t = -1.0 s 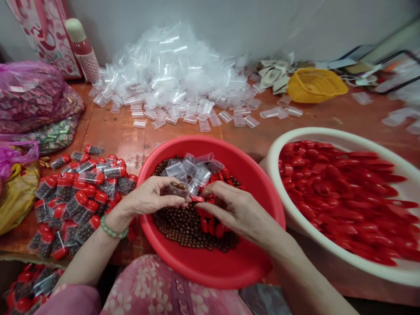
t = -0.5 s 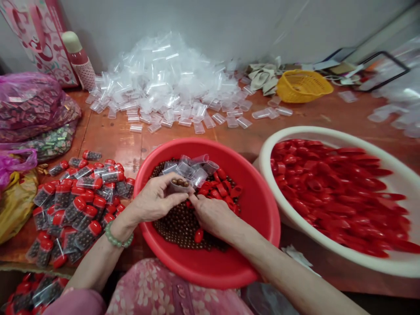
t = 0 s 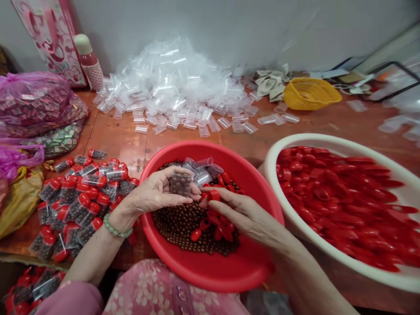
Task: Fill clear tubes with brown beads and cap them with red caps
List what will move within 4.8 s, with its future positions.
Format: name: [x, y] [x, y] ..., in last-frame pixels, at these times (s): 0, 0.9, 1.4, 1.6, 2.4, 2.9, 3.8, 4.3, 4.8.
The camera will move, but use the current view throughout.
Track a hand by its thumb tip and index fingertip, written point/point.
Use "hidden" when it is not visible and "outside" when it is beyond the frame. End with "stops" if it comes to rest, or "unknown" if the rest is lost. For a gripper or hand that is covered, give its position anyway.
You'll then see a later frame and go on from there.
clear tube with brown beads: [180, 183] [177, 187] [183, 188] [181, 188] [183, 185] [189, 192] [185, 191] [182, 192] [186, 192]
red cap: [211, 195] [203, 204] [198, 193] [193, 195] [218, 178] [202, 180] [191, 180] stops
left hand: [195, 203]/[195, 179] [200, 201]/[191, 191] [201, 199]/[195, 191] [199, 201]/[195, 193] [198, 197]/[204, 187] [202, 202]/[207, 191] [191, 197]/[193, 198] [190, 193]/[191, 196] [190, 194]/[197, 197]
right hand: [208, 200]/[198, 199] [201, 208]/[192, 189] [207, 184]/[206, 169] [201, 190]/[192, 173] [217, 180]/[213, 167] [203, 184]/[203, 171] [190, 183]/[190, 179] [182, 192]/[186, 177] [178, 198]/[185, 172]

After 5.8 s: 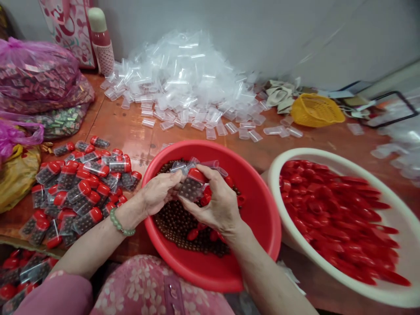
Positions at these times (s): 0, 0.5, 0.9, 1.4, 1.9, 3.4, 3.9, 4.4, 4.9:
clear tube with brown beads: [190, 189] [165, 193] hidden hidden hidden hidden hidden hidden hidden
red cap: [197, 176] [166, 178] hidden hidden hidden hidden hidden hidden hidden
clear tube with brown beads: hidden hidden hidden hidden hidden [178, 213] [190, 205] [188, 201] [184, 198]
left hand: [187, 171]/[196, 184] [169, 186]/[173, 183] [70, 170]/[62, 161] [142, 175]/[147, 163] [159, 199]/[170, 187] [170, 217]/[182, 187] [193, 214]/[204, 199] [198, 213]/[201, 206] [195, 211]/[197, 202]
right hand: [182, 193]/[193, 166] [178, 209]/[185, 172] [207, 195]/[205, 187] [170, 183]/[165, 181] [165, 206]/[164, 206] [181, 225]/[165, 211] [197, 214]/[187, 198] [200, 210]/[203, 198] [191, 209]/[188, 190]

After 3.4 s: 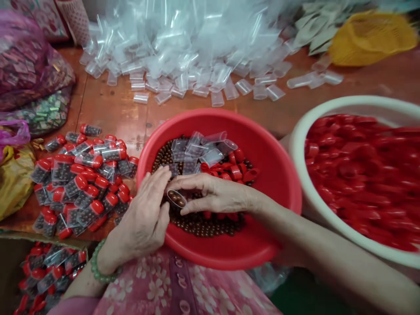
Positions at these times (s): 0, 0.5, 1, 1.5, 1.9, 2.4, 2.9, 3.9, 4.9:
clear tube with brown beads: [176, 199] [187, 191] [183, 187] [179, 185] [181, 187] [177, 183] [185, 181] [179, 179] [175, 170]
red cap: hidden hidden hidden hidden hidden hidden hidden [203, 193] [201, 182]
left hand: [167, 205]/[177, 172] [191, 200]/[203, 182] [196, 200]/[200, 191] [192, 198]/[195, 186] [190, 197]/[194, 185] [193, 194]/[189, 183] [201, 196]/[204, 188] [200, 195]/[192, 175] [194, 183]/[188, 162]
right hand: [180, 213]/[162, 198] [194, 202]/[183, 183] [197, 197]/[200, 183] [188, 196]/[182, 175] [190, 197]/[191, 188] [196, 206]/[203, 194] [215, 203]/[217, 205] [208, 202]/[197, 200] [198, 185]/[196, 170]

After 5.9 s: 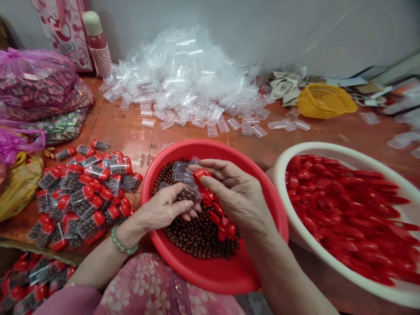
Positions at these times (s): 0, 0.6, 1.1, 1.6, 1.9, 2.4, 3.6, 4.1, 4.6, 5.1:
clear tube with brown beads: [189, 196] [185, 195] [181, 195] [186, 201] [178, 206] [177, 207] hidden hidden hidden hidden
red cap: [201, 178] [190, 185] [185, 184] [188, 190] [180, 191] hidden hidden hidden hidden hidden
left hand: [201, 204]/[198, 202] [193, 201]/[195, 198] [193, 197]/[188, 197] [198, 205]/[200, 197] [177, 174]/[197, 195] [177, 188]/[178, 197] [174, 195]/[178, 196] [176, 193]/[173, 194] [188, 221]/[181, 223] [202, 244]/[217, 239]
right hand: [200, 178]/[199, 165] [192, 187]/[190, 182] [177, 206]/[183, 179] [179, 207]/[182, 182] [174, 209]/[175, 183] [164, 212]/[175, 208] [184, 186]/[190, 179] [198, 178]/[199, 168] [207, 185]/[208, 180] [211, 189]/[210, 186]

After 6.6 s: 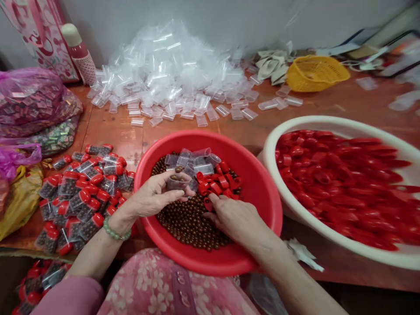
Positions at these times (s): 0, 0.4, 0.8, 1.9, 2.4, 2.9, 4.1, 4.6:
clear tube with brown beads: [178, 181] [172, 178] [174, 179] [170, 181] [168, 182] [162, 179] [168, 180] [164, 181]
red cap: hidden hidden hidden hidden hidden hidden [201, 190] [167, 171]
left hand: [187, 192]/[190, 180] [184, 191]/[187, 174] [184, 189]/[187, 174] [188, 192]/[188, 181] [183, 194]/[184, 183] [176, 185]/[178, 176] [180, 191]/[180, 177] [177, 189]/[181, 184]
right hand: [209, 211]/[212, 205] [211, 203]/[217, 206] [211, 191]/[217, 187] [185, 185]/[179, 172] [177, 185]/[182, 182] [175, 184]/[164, 176] [205, 195]/[203, 191] [172, 174]/[165, 170]

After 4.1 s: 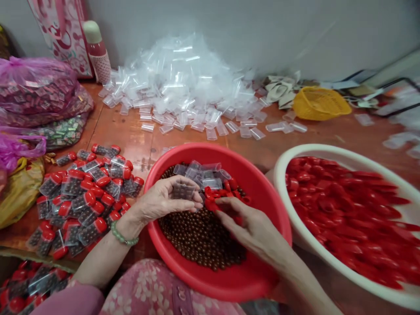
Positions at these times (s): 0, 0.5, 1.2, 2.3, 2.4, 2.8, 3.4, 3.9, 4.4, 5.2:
red cap: [211, 204] [185, 182] [187, 183] [183, 181] [183, 180] [188, 183] [192, 185] [189, 186] [183, 184] hidden
left hand: [200, 206]/[197, 190] [199, 204]/[198, 198] [198, 200]/[197, 194] [195, 185]/[194, 192] [194, 182]/[192, 190] [201, 190]/[202, 193] [200, 201]/[204, 195] [203, 200]/[197, 199] [201, 200]/[196, 199] unknown
right hand: [216, 210]/[213, 205] [191, 187]/[183, 182] [195, 187]/[188, 181] [195, 193]/[185, 187] [196, 194]/[188, 184] [197, 182]/[201, 175] [192, 187]/[190, 180] [187, 198]/[186, 183] [175, 202]/[178, 175] [171, 204]/[168, 178]

